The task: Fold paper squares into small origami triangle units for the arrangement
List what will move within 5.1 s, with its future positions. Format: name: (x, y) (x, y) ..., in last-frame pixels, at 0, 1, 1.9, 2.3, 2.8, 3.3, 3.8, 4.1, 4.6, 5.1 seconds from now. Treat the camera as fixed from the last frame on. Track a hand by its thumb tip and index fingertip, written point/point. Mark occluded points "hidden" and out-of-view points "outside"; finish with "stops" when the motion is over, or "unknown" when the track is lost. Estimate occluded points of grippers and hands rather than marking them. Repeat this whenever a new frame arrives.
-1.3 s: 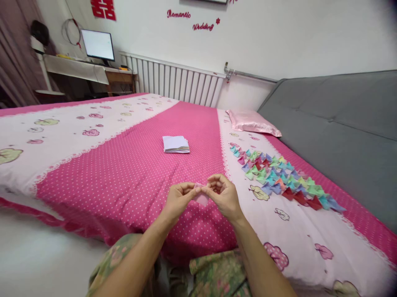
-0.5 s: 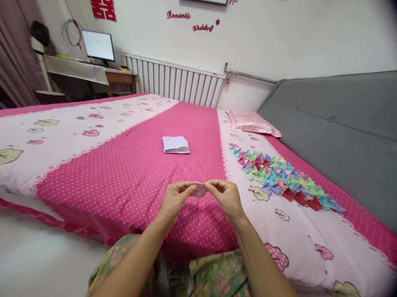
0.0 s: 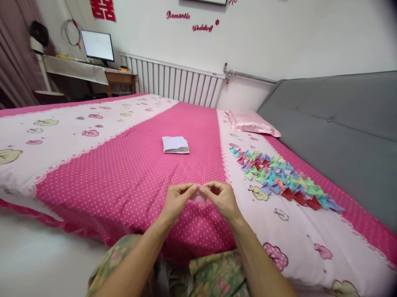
small pink origami paper: (199, 195) (198, 194) (202, 186) (201, 181) (198, 187) (200, 186) (199, 188) (197, 187) (198, 188) (201, 187)
left hand: (198, 187)/(202, 185) (197, 187)/(200, 190) (195, 183)/(197, 184) (200, 189)/(200, 190) (201, 194)/(202, 196) (203, 195)/(203, 197) (202, 193)/(203, 194) (201, 193)/(199, 192) (201, 192)/(199, 186) (199, 188)/(198, 187)
right hand: (202, 189)/(201, 189) (203, 190)/(200, 187) (197, 192)/(198, 187) (204, 186)/(207, 178) (206, 189)/(205, 182) (203, 193)/(199, 183) (204, 192)/(199, 183) (204, 191)/(198, 183) (205, 189)/(198, 184) (208, 188)/(207, 182)

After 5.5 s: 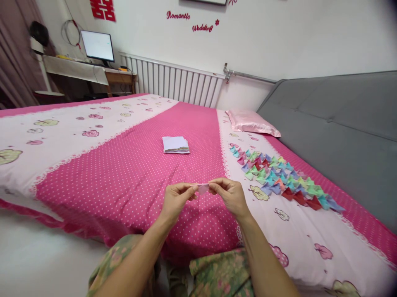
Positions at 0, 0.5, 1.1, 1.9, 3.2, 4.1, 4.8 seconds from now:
left hand: (197, 187)/(199, 189) (199, 188)/(200, 188) (200, 191)/(202, 194) (202, 191)/(202, 194) (199, 194)/(200, 191) (200, 195)/(202, 193) (200, 197)/(203, 194)
right hand: (211, 184)/(209, 185) (211, 185)/(209, 187) (206, 191)/(204, 185) (208, 185)/(206, 187) (210, 181)/(207, 178) (211, 182)/(207, 179) (211, 185)/(212, 180)

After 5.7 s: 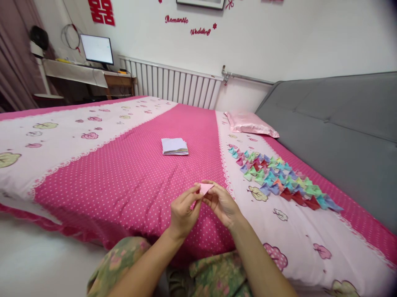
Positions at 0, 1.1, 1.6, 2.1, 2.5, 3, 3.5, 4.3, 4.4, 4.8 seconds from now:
small pink origami paper: (205, 188) (196, 188) (197, 187) (200, 192) (200, 190) (200, 187) (201, 187) stops
left hand: (199, 200)/(203, 197) (196, 189)/(196, 184) (200, 193)/(196, 180) (206, 196)/(202, 194) (204, 194)/(202, 201) (203, 191)/(202, 198) (206, 193)/(206, 197) (206, 195)/(205, 201) (206, 195)/(206, 201) (205, 195)/(206, 197)
right hand: (208, 191)/(205, 182) (204, 191)/(193, 184) (206, 190)/(196, 185) (203, 189)/(202, 189) (206, 185)/(204, 187) (205, 185)/(202, 185) (206, 187)/(205, 186) (207, 184)/(204, 185) (207, 184)/(205, 186) (210, 182)/(208, 183)

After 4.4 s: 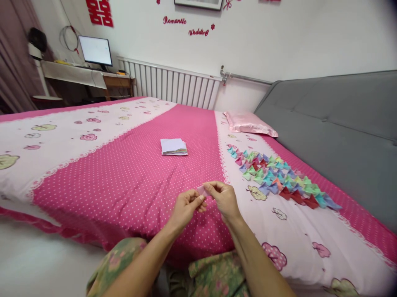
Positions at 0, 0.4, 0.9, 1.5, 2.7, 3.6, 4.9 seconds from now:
left hand: (205, 195)/(204, 201) (203, 195)/(205, 197) (204, 194)/(206, 193) (197, 189)/(201, 187) (198, 191)/(194, 181) (200, 196)/(201, 189) (195, 191)/(195, 190)

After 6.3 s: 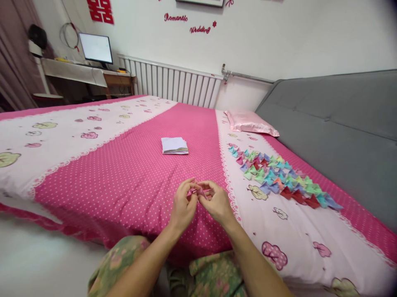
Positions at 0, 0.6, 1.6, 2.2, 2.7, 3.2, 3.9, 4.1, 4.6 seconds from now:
left hand: (194, 193)/(202, 190) (194, 188)/(192, 181) (194, 188)/(195, 187) (193, 192)/(196, 189) (200, 195)/(203, 188) (195, 190)/(193, 188) (195, 193)/(193, 190) stops
right hand: (198, 194)/(198, 186) (198, 194)/(198, 189) (197, 195)/(195, 191) (196, 196)/(193, 191) (199, 192)/(198, 194) (195, 195)/(196, 193) (199, 193)/(194, 189) (199, 193)/(194, 189) (199, 194)/(194, 193)

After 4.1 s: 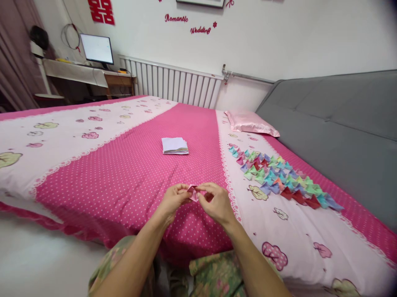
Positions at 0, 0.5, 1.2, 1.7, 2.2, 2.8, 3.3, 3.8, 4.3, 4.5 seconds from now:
left hand: (196, 193)/(193, 190) (197, 195)/(193, 192) (194, 198)/(195, 195) (192, 195)/(196, 194) (194, 193)/(195, 197) (195, 193)/(201, 188) (198, 195)/(206, 194) (194, 196)/(201, 192) (194, 198)/(200, 197) (197, 198)/(202, 197)
right hand: (200, 193)/(195, 189) (199, 194)/(195, 193) (198, 198)/(194, 200) (194, 200)/(190, 199) (195, 199)/(191, 198) (200, 195)/(198, 196) (199, 195)/(194, 194) (194, 198)/(191, 191) (197, 198)/(193, 193) (197, 197)/(195, 194)

